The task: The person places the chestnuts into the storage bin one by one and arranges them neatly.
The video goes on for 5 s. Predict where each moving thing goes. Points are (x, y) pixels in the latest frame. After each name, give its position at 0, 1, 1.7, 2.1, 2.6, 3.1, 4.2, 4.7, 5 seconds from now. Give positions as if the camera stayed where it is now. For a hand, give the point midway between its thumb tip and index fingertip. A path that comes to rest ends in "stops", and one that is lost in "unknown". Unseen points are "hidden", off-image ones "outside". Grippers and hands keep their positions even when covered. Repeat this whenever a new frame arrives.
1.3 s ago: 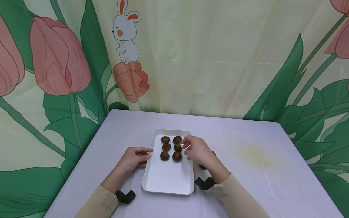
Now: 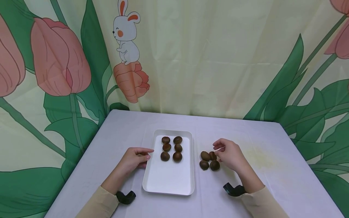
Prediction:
brown chestnut: (213, 156) (213, 156) (212, 155) (212, 153) (208, 152) (201, 152) (178, 150) (170, 153) (167, 158)
right hand: (217, 150) (215, 155) (213, 154) (213, 153) (209, 152) (202, 152) (178, 149) (171, 153) (167, 158)

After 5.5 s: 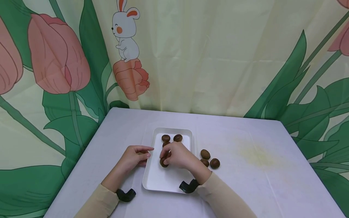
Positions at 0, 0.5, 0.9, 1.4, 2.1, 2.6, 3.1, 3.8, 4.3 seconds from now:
right hand: (165, 162) (165, 165) (165, 164) (166, 160) (173, 154) (182, 152) (198, 152) (215, 155) (218, 160)

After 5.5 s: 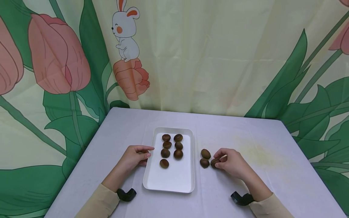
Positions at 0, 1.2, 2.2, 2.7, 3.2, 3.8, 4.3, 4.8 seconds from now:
brown chestnut: (215, 163) (209, 156) (190, 157) (182, 160) (178, 164) (162, 183) stops
right hand: (217, 163) (210, 157) (192, 158) (184, 161) (181, 163) (177, 166) (168, 177) (163, 184)

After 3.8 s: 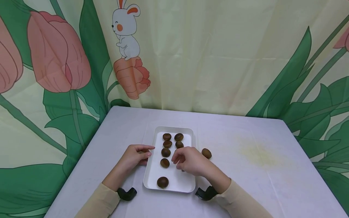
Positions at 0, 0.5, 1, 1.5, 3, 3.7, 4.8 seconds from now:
brown chestnut: (162, 182) (162, 182) (162, 184) (162, 184) (176, 165) stops
right hand: (177, 166) (168, 176) (164, 184) (164, 186) (179, 167) (180, 165) (191, 155)

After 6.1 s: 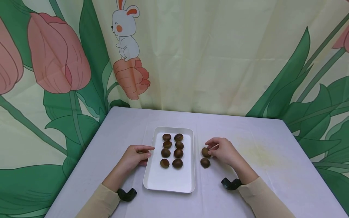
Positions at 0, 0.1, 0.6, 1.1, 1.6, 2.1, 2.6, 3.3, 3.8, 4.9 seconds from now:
brown chestnut: (206, 152) (206, 151) (204, 151) (202, 147) (202, 146) (196, 146) (180, 159) (165, 174) (164, 178) (164, 173)
right hand: (209, 150) (209, 151) (206, 149) (203, 147) (204, 146) (198, 146) (181, 159) (166, 173) (164, 177) (168, 170)

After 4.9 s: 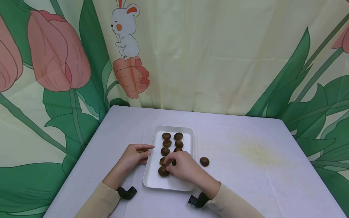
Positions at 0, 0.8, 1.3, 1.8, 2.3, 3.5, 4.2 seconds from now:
brown chestnut: (204, 161) (204, 161) (204, 161) (204, 161) (205, 161) (191, 164) (178, 173)
right hand: (167, 169) (183, 158) (202, 154) (209, 159) (206, 161) (193, 165) (180, 172)

